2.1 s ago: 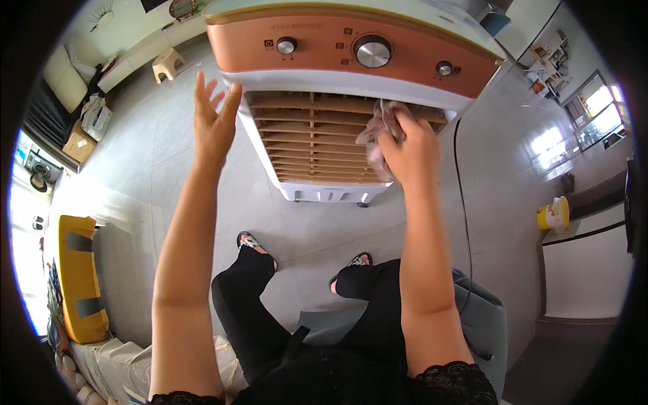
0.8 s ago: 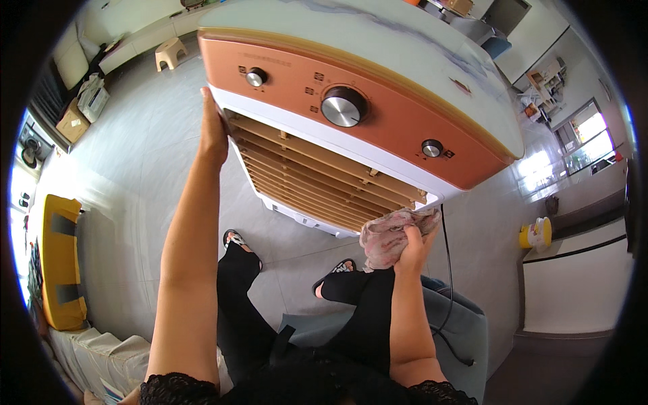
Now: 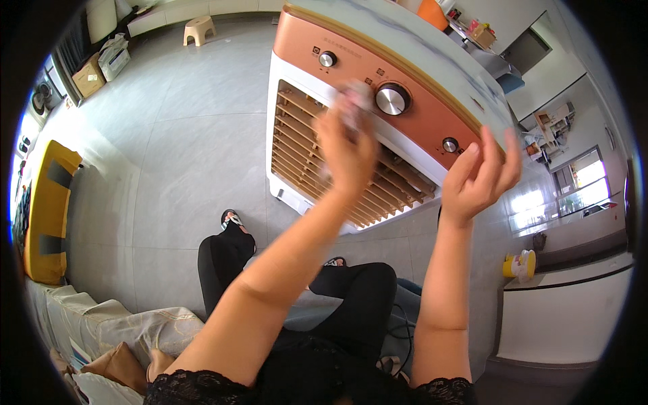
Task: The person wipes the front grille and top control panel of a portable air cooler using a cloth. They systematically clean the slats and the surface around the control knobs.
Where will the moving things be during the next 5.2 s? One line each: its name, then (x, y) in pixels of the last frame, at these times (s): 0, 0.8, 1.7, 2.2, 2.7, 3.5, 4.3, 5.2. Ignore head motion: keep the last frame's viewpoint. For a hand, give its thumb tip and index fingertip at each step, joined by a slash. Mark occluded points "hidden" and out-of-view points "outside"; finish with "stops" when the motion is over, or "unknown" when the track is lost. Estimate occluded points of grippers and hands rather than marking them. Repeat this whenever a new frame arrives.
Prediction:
pink and grey cloth: (352, 106) (329, 58) (330, 69) (283, 16) (354, 66) (365, 133) (346, 139) (307, 79)
left hand: (360, 119)/(342, 101) (340, 83)/(330, 65) (335, 81)/(330, 53) (300, 45)/(301, 21) (392, 102)/(398, 88) (372, 162)/(386, 145) (355, 156)/(374, 127) (329, 124)/(330, 92)
right hand: (473, 143)/(481, 125) (497, 134)/(493, 118) (496, 135)/(489, 120) stops

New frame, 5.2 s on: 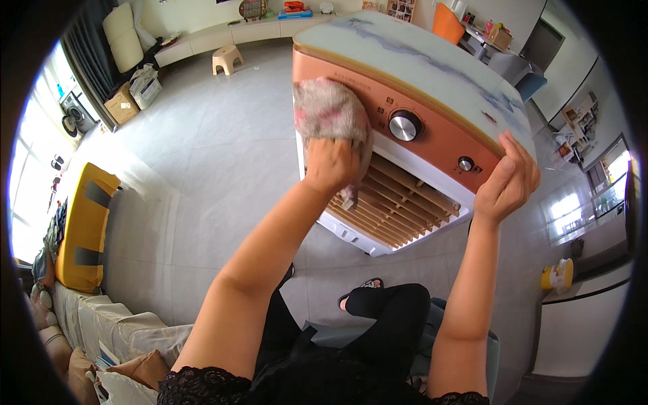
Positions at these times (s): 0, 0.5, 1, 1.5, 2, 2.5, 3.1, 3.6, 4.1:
pink and grey cloth: (330, 113) (339, 131) (324, 122) (454, 193) (433, 204) (369, 155) (380, 163) (344, 142) (329, 136)
left hand: (355, 154)/(352, 124) (359, 154)/(361, 119) (358, 140)/(350, 121) (461, 218)/(478, 199) (431, 224)/(447, 204) (414, 181)/(406, 161) (422, 188)/(409, 165) (378, 168)/(378, 152) (347, 159)/(357, 143)
right hand: (509, 156)/(501, 138) (508, 156)/(502, 139) (510, 161)/(503, 138) (568, 185)/(511, 135) (569, 187)/(512, 137) (560, 188)/(519, 139) (553, 184)/(516, 139) (550, 180)/(514, 138) (547, 177)/(514, 139)

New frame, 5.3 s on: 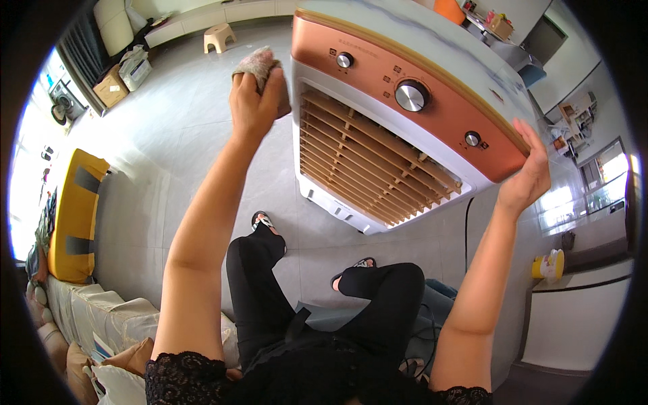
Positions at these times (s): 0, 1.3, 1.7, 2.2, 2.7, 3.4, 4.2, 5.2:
pink and grey cloth: (260, 71) (445, 181) (435, 172) (433, 206) (360, 155) (314, 116) (365, 135) (374, 146)
left hand: (277, 76)/(270, 61) (440, 207)/(460, 186) (434, 192)/(455, 172) (447, 223)/(454, 211) (384, 169)/(380, 142) (341, 132)/(338, 120) (368, 152)/(365, 135) (371, 153)/(374, 147)
right hand: (543, 151)/(521, 121) (530, 142)/(520, 123) (528, 138)/(518, 121) (531, 142)/(519, 120) (536, 151)/(520, 120) (536, 151)/(521, 119) (530, 145)/(518, 121) (517, 140)/(517, 121)

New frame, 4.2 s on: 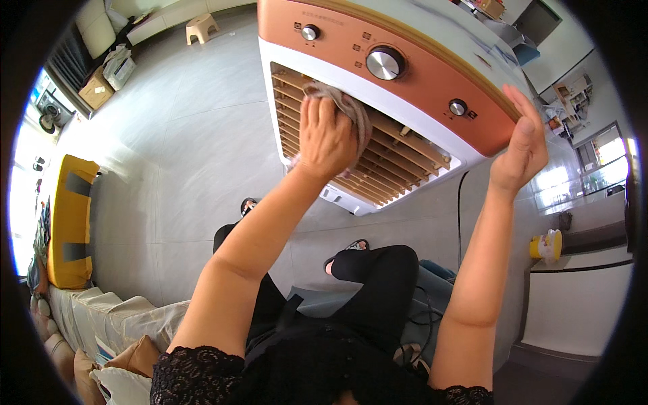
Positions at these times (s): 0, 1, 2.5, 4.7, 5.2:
pink and grey cloth: (346, 111) (356, 122) (335, 147) (398, 209) (372, 210)
left hand: (350, 129)/(346, 112) (354, 130)/(355, 124) (383, 146)/(397, 129) (372, 148)/(378, 151) (346, 199)/(346, 186)
right hand: (526, 116)/(512, 90) (511, 110)/(511, 90) (514, 106)/(510, 89) (424, 181)/(415, 169) (396, 210)/(399, 193)

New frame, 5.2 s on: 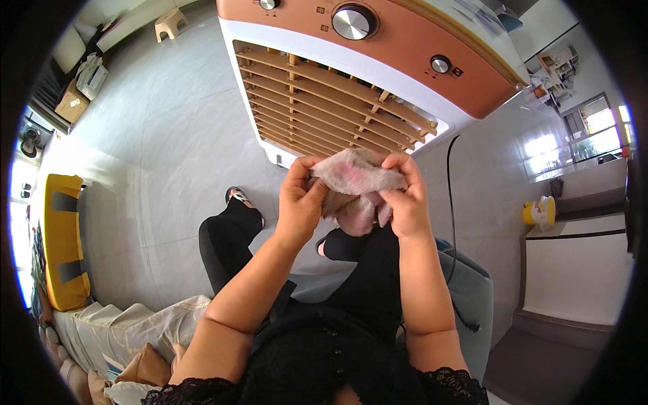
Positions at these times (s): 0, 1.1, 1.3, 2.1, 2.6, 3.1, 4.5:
pink and grey cloth: (356, 184) (336, 150) (308, 138) (359, 161) (370, 171) (381, 172) (309, 142)
left hand: (327, 176)/(326, 162) (325, 132)/(325, 122) (298, 124)/(300, 116) (342, 165)/(342, 157) (342, 176)/(341, 166) (351, 181)/(353, 172) (307, 171)/(306, 163)
right hand: (383, 182)/(384, 164) (341, 102)/(363, 108) (312, 93)/(334, 93) (359, 135)/(378, 123) (387, 139)/(393, 130) (402, 148)/(416, 135) (307, 131)/(313, 108)

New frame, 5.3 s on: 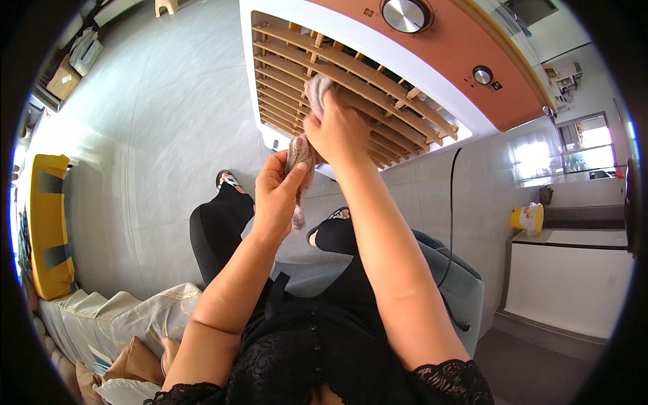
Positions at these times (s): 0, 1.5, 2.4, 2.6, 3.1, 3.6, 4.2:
pink and grey cloth: (306, 142) (344, 167) (323, 176) (303, 151) (287, 73) (307, 79) (266, 100)
left hand: (304, 165)/(303, 153) (277, 161)/(284, 153) (327, 178)/(335, 155) (304, 149)/(306, 133) (282, 84)/(283, 52) (292, 83)/(288, 55) (270, 48)/(263, 25)
right hand: (315, 118)/(329, 106) (396, 182)/(398, 158) (349, 145)/(344, 142) (353, 133)/(359, 122) (348, 117)/(363, 93) (359, 130)/(380, 98) (347, 136)/(380, 97)

